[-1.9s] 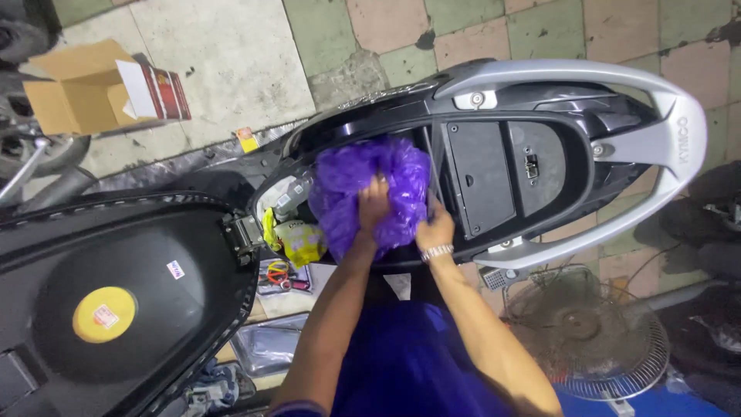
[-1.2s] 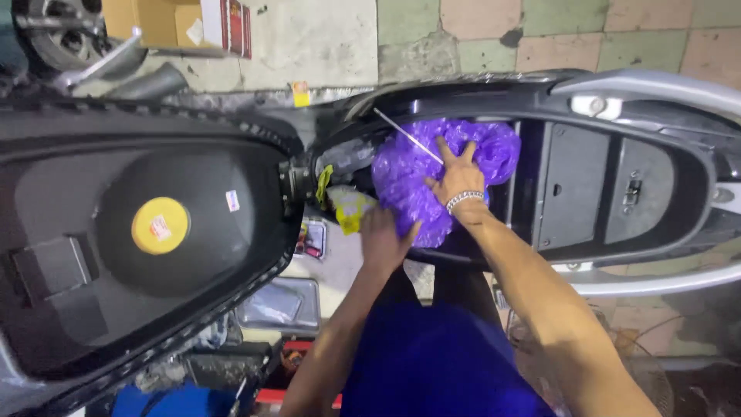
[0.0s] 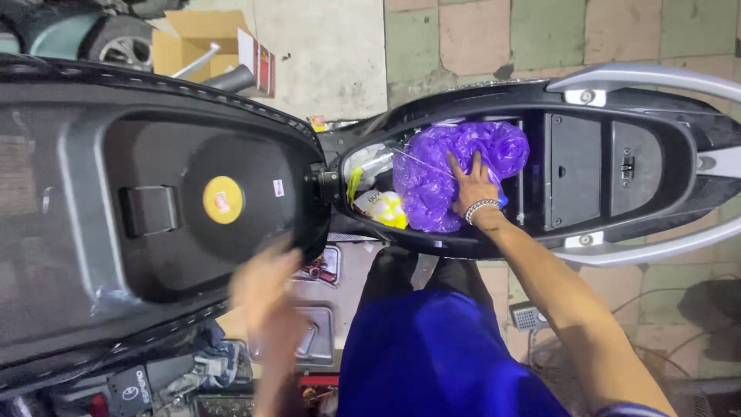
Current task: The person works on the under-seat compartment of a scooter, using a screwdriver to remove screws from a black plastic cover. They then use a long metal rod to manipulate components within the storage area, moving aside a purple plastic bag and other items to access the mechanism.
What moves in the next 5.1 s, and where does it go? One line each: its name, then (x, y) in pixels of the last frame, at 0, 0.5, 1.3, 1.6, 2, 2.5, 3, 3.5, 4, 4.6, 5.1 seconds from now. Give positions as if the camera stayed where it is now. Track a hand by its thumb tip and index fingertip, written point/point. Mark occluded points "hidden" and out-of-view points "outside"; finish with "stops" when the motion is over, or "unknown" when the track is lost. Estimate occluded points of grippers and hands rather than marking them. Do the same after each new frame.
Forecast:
long blue-handled screwdriver: (442, 173) (458, 181) (608, 231) (651, 243) (732, 151) outside outside outside outside outside outside
left hand: (248, 301)/(261, 308) (202, 265)/(213, 262) (519, 199)/(529, 189) (557, 188)/(557, 188) (608, 161)/(602, 158) (614, 156)/(609, 151) (642, 182)/(639, 173) (634, 191)/(633, 181) (648, 193)/(645, 191) (633, 193)/(633, 187) (600, 192)/(609, 184)
right hand: (453, 209)/(449, 152) (464, 219)/(459, 157) (597, 269)/(593, 258) (643, 277)/(632, 265) (680, 193)/(732, 181) (699, 179)/outside (700, 172)/outside (689, 174)/outside (684, 172)/outside stops

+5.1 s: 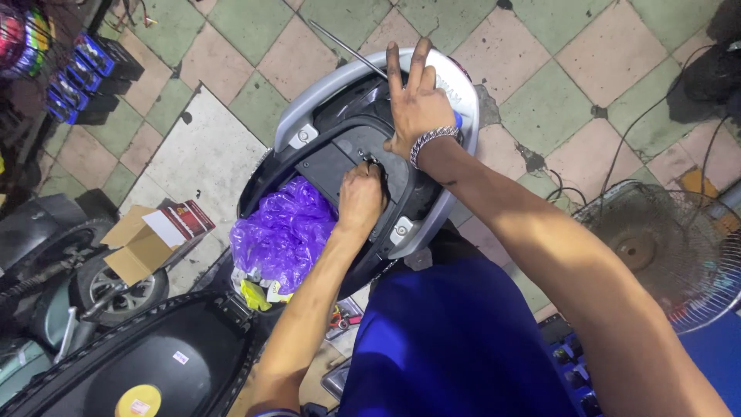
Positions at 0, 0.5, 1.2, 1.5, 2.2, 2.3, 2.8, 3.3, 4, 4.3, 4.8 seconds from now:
long blue-handled screwdriver: (380, 72) (380, 70) (377, 69) (378, 70) (380, 70) (391, 75) (499, 43) (496, 56) (503, 88) (496, 98) (486, 87)
left hand: (372, 188)/(375, 175) (369, 186)/(378, 173) (383, 174)/(377, 173) (376, 178)/(383, 171) (381, 170)/(380, 165) (366, 153)/(362, 150) (439, 120)/(432, 98) (442, 122)/(439, 110) (439, 87)/(438, 83) (376, 112)/(382, 108) (356, 192)/(355, 180)
right hand: (381, 149)/(393, 43) (378, 151)/(393, 44) (379, 151)/(393, 44) (379, 146)/(394, 44) (381, 146)/(394, 41) (384, 131)/(410, 37) (454, 73)/(471, 86) (462, 62)/(482, 84) (420, 160)/(507, 124) (412, 163)/(497, 135) (405, 164)/(487, 139)

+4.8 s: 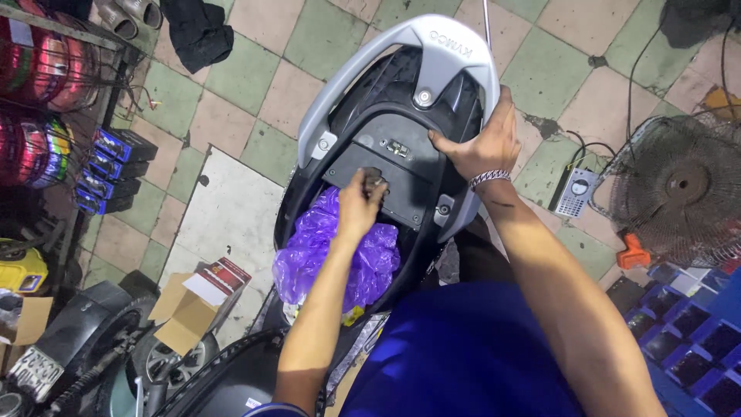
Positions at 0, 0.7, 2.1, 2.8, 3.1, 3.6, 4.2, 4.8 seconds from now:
long blue-handled screwdriver: (487, 35) (486, 30) (484, 33) (484, 38) hidden hidden hidden (537, 142)
left hand: (384, 185)/(380, 174) (383, 161)/(377, 153) (384, 152)/(383, 141) (406, 168)/(409, 160) (404, 164)/(410, 154) (412, 153)/(401, 159) (404, 164)/(404, 161) (382, 205)/(379, 195)
right hand: (427, 138)/(502, 87) (428, 137)/(504, 89) (426, 140)/(502, 93) (429, 135)/(503, 91) (430, 134)/(503, 90) (431, 134)/(505, 90) (428, 135)/(503, 91) (492, 190)/(519, 167)

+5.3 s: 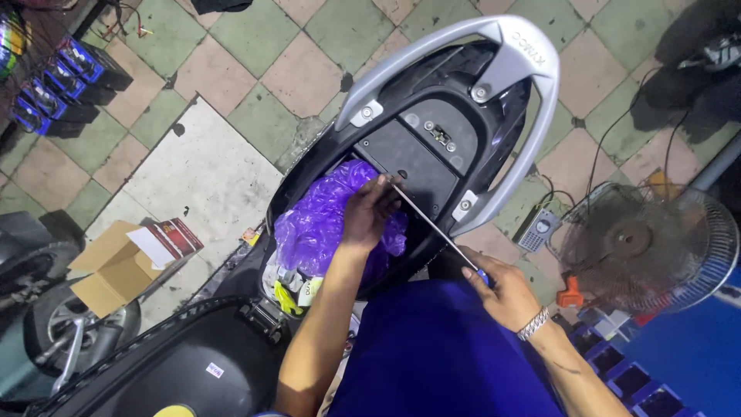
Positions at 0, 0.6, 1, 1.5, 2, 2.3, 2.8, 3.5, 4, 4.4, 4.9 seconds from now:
long blue-handled screwdriver: (446, 240) (437, 242) (427, 191) (385, 146) (351, 129) (362, 123) (367, 131) (358, 135) stops
left hand: (385, 178)/(389, 176) (380, 169)/(386, 167) (379, 153)/(380, 153) (375, 157)/(372, 150) (374, 140)/(358, 118) (373, 131)/(370, 121) (376, 138)/(371, 132) stops
right hand: (461, 271)/(457, 253) (445, 265)/(443, 245) (444, 224)/(453, 203) (414, 162)/(415, 156) (353, 121)/(364, 97) (373, 124)/(357, 108) (371, 122)/(373, 111) (361, 126)/(354, 115) (357, 123)/(359, 117) (355, 124)/(359, 112) (358, 120)/(360, 106)

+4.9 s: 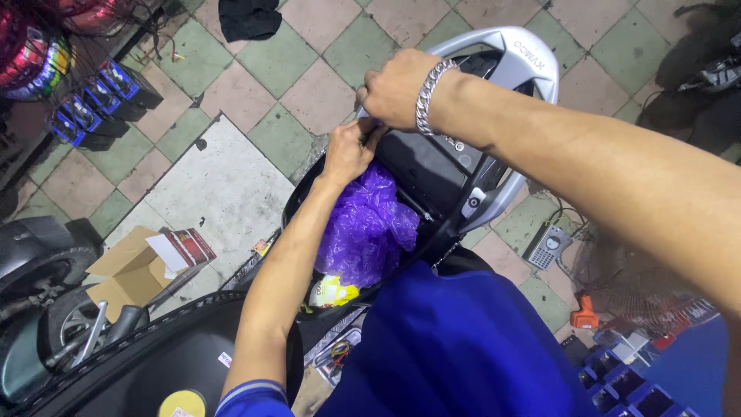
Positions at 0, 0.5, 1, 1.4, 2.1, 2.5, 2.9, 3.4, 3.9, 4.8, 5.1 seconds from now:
long blue-handled screwdriver: (373, 125) (385, 124) (591, 161) (583, 256) (523, 370) outside outside outside (444, 400) (438, 402) outside
left hand: (385, 129)/(382, 131) (393, 129)/(392, 130) (470, 175)/(462, 156) (449, 145)/(431, 152) (578, 303)/(562, 294) outside outside outside (475, 389)/(477, 378) (477, 374)/(476, 375) outside
right hand: (373, 110)/(375, 99) (391, 118)/(402, 94) (635, 157)/(634, 143) (656, 243)/(640, 241) (585, 373)/(560, 362) outside outside outside (450, 413)/(450, 403) (441, 407)/(441, 398) outside

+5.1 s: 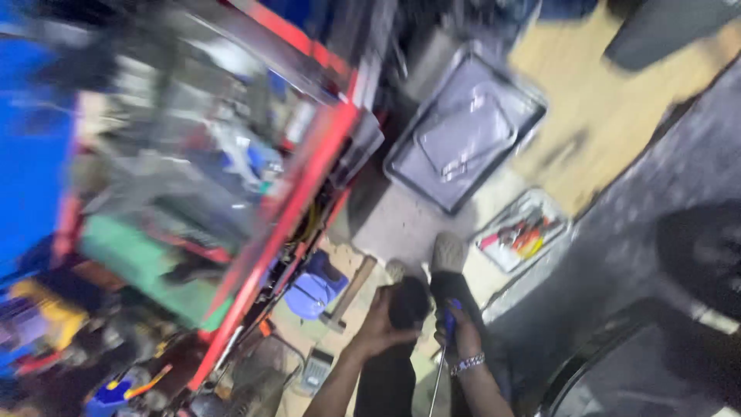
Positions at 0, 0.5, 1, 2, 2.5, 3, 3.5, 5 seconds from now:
long blue-handled screwdriver: (442, 359) (445, 394) (414, 349) outside outside (82, 312) hidden hidden
black T-handle socket wrench: hidden (258, 188) outside outside outside outside outside outside
left hand: (419, 326)/(401, 277) (300, 225)/(239, 151) (331, 44)/(321, 11) outside outside outside outside outside
right hand: (448, 298)/(447, 301) (469, 297)/(463, 295) (429, 288)/(423, 281) outside outside (93, 317)/(67, 309) outside outside

